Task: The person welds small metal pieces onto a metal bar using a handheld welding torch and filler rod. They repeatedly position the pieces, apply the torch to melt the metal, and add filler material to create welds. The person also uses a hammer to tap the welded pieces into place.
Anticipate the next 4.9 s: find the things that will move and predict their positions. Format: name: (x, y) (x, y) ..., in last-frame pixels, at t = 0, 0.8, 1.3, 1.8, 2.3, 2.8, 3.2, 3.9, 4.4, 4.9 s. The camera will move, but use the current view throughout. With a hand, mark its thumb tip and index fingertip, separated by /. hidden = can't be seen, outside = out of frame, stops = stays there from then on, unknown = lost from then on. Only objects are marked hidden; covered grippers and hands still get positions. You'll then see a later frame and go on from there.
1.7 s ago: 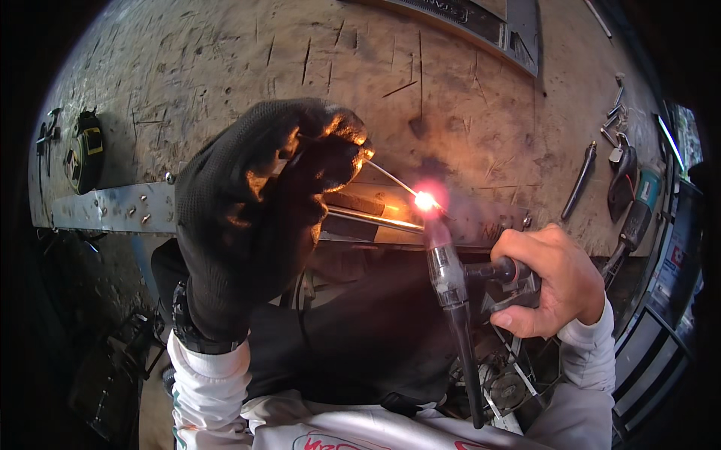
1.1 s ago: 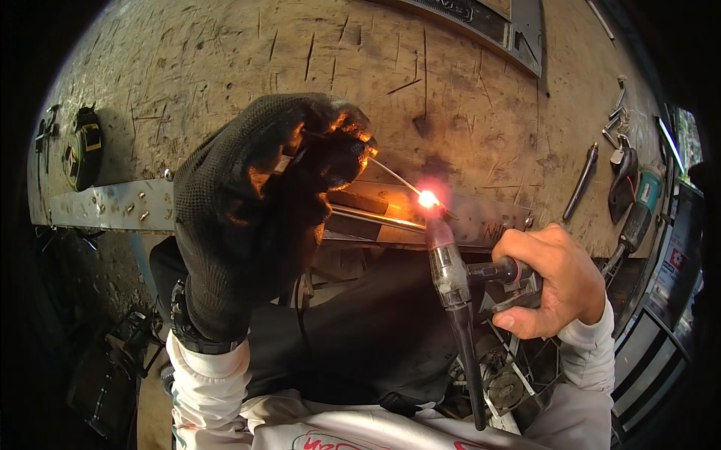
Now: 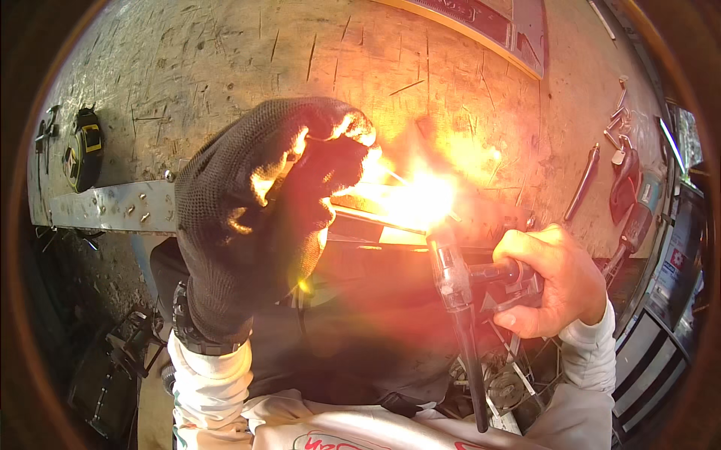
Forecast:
TIG welding torch with red handle: (490, 273) (489, 273) (489, 271) (494, 275) (516, 269) (518, 266) (542, 240) (608, 299) (555, 293) (512, 299)
thin filler rod: (383, 168) (378, 165) (365, 147) (367, 142) (369, 147) (348, 100) (327, 54) stops
bent steel rod piece with tab: (372, 218) (372, 218) (372, 218) (372, 218) (372, 218) (372, 218) (456, 184) (603, 252) (443, 108) (443, 130)
left hand: (303, 175)/(311, 113) (308, 180)/(316, 136) (308, 158)/(312, 101) (327, 150)/(332, 111) (331, 148)/(339, 127) (308, 91)/(282, 41) (401, 196)/(438, 158) (578, 308)/(586, 289) (382, 159)/(394, 134) (402, 146)/(409, 117)
right hand: (490, 308)/(496, 250) (495, 320)/(504, 271) (492, 326)/(509, 271) (497, 325)/(510, 274) (507, 329)/(512, 280) (501, 311)/(514, 282) (543, 261)/(527, 279) (634, 292)/(583, 304) (576, 292)/(540, 285) (525, 305)/(502, 288)

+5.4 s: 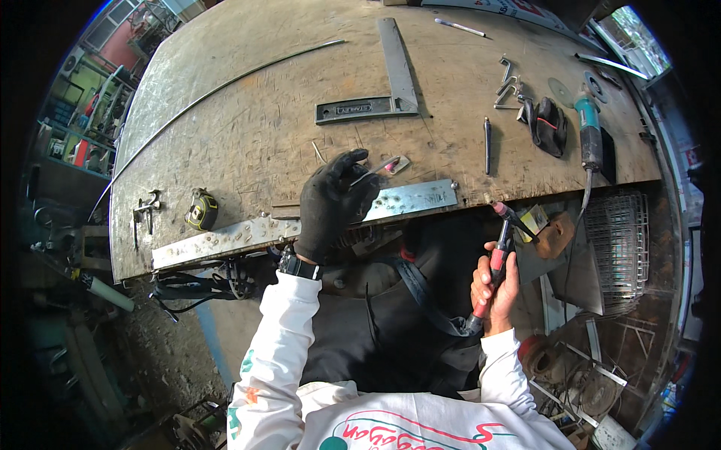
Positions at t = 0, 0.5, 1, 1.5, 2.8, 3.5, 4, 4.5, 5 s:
TIG welding torch with red handle: (499, 252) (498, 250) (507, 227) (503, 252) (501, 252) (502, 256) (499, 257) (503, 257) (510, 256)
bent steel rod piece with tab: (377, 170) (379, 177) (388, 170) (389, 168) (398, 177) (390, 168) (419, 134) (461, 82) (434, 72)
left hand: (371, 181)/(362, 157) (380, 189)/(372, 165) (385, 180)/(375, 164) (382, 194)/(383, 172) (392, 195)/(393, 170) (381, 192)/(388, 168) (405, 153)/(413, 136) (452, 88)/(456, 84) (427, 71)/(424, 73)
right hand: (517, 253)/(488, 245) (517, 250)/(486, 240) (518, 244)/(494, 253) (517, 251)/(492, 248) (511, 253)/(499, 266) (515, 258)/(493, 246) (513, 263)/(490, 251) (517, 264)/(490, 253) (522, 262)/(500, 251)

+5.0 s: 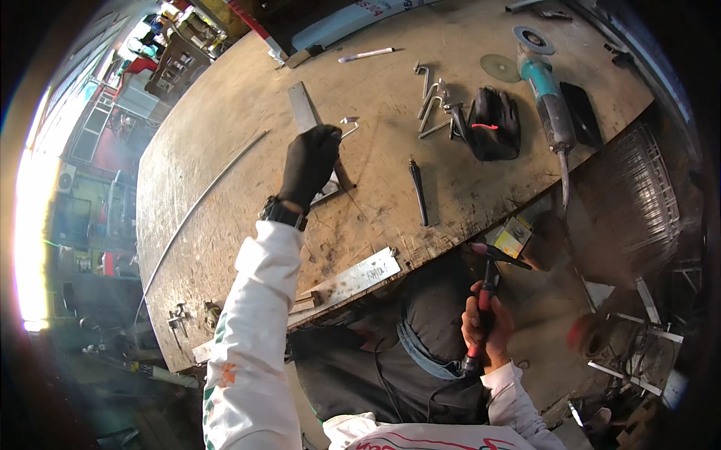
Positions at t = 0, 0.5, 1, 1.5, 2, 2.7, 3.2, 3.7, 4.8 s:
TIG welding torch with red handle: (487, 292) (484, 285) (493, 273) (494, 278) (473, 274) (452, 341) (382, 358) (457, 272) (457, 286)
bent steel rod piece with tab: (348, 129) (263, 274) (185, 329) (179, 328) stops
left hand: (336, 136)/(339, 136) (250, 307)/(249, 293) (193, 347)/(190, 339) (232, 331)/(197, 330) (228, 327)/(205, 327) (215, 342)/(203, 329) unknown
right hand: (501, 296)/(475, 289) (499, 286)/(475, 280) (505, 272)/(480, 264) (506, 277)/(479, 269) (474, 287)/(465, 261) (455, 359)/(437, 320) (376, 394)/(368, 337) (469, 282)/(448, 258) (461, 301)/(444, 270)

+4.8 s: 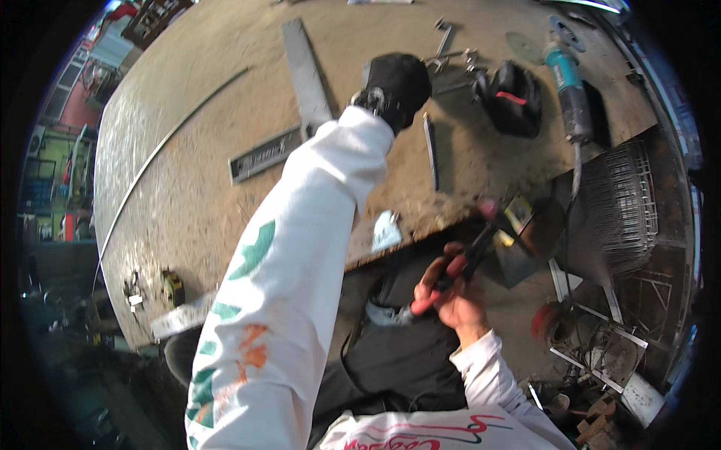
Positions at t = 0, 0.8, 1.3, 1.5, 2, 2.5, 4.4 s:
TIG welding torch with red handle: (460, 263) (275, 274) (237, 298) (239, 297) (259, 275) (258, 275) (473, 278)
left hand: (427, 86)/(410, 80) (287, 351)/(313, 323) (240, 351)/(295, 332) (238, 347)/(293, 335) (267, 330)/(306, 328) (274, 346)/(296, 323) (389, 106)/(369, 102)
right hand: (466, 281)/(445, 244) (507, 358)/(506, 351) (477, 381)/(470, 379) (478, 383)/(470, 382) (472, 398)/(463, 398) (501, 389)/(488, 390) (454, 305)/(431, 294)

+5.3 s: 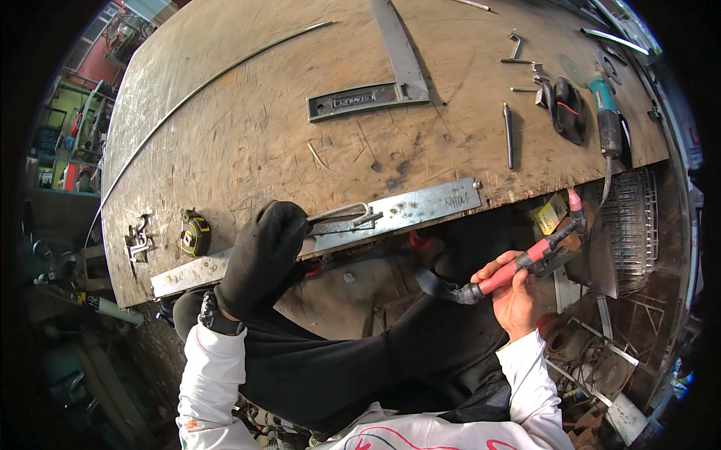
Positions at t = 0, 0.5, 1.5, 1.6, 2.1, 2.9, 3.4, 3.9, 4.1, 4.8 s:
TIG welding torch with red handle: (540, 250) (507, 236) (298, 223) (270, 216) (235, 212) (520, 199) (582, 211) (631, 201) (619, 202) (565, 208)
bent steel rod piece with tab: (341, 213) (346, 204) (346, 204) (346, 204) (346, 204) (346, 204) (390, 187) (393, 195) (387, 200) (375, 199)
small flat dark object with shiny edge: hidden hidden (449, 242) (432, 290) hidden hidden hidden hidden hidden hidden
left hand: (302, 219)/(301, 216) (350, 260)/(344, 212) (354, 309)/(351, 297) (334, 295)/(334, 280) (288, 282)/(294, 264) (333, 223)/(329, 193) (363, 201)/(365, 185) (360, 214)/(368, 190) (354, 222)/(361, 197) (339, 228)/(351, 196)
right hand: (527, 273)/(501, 258) (476, 284)/(459, 261) (479, 267)/(479, 262) (453, 292)/(458, 292) (417, 222)/(419, 224) (530, 245)/(493, 236) (593, 246)/(547, 216) (634, 223)/(651, 178) (625, 217)/(641, 177) (564, 218)/(592, 169)

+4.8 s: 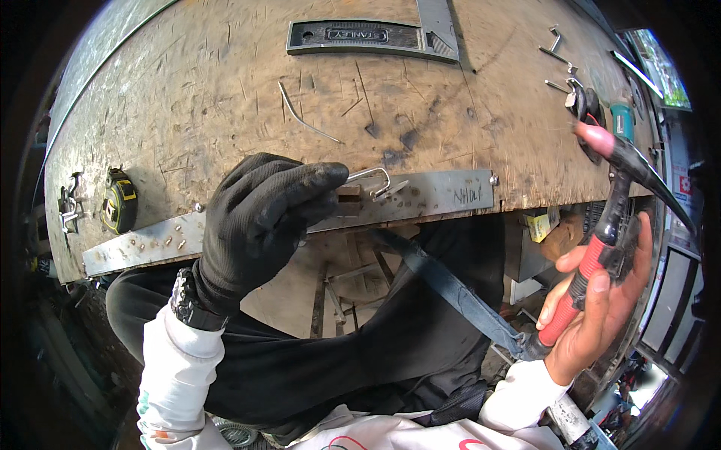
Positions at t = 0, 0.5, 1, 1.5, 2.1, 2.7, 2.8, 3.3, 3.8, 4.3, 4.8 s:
TIG welding torch with red handle: (603, 250) (509, 246) (507, 228) (506, 227) (503, 225) (503, 227) (501, 228) (511, 222) (503, 224) (508, 223) (500, 227)
left hand: (306, 209)/(334, 169) (313, 233)/(333, 196) (324, 234)/(356, 195) (311, 239)/(333, 203) (312, 238)/(330, 200) (311, 238)/(335, 198) (307, 242)/(330, 203) (313, 233)/(335, 194) (310, 237)/(336, 199) (313, 229)/(335, 194) (307, 235)/(335, 198)
right hand: (610, 270)/(634, 215) (512, 260)/(532, 191) (509, 251)/(517, 177) (509, 254)/(515, 176) (509, 254)/(515, 169) (506, 255)/(512, 176) (506, 256)/(510, 176) (512, 243)/(522, 166) (508, 245)/(515, 174) (509, 241)/(520, 166) (503, 252)/(510, 179)

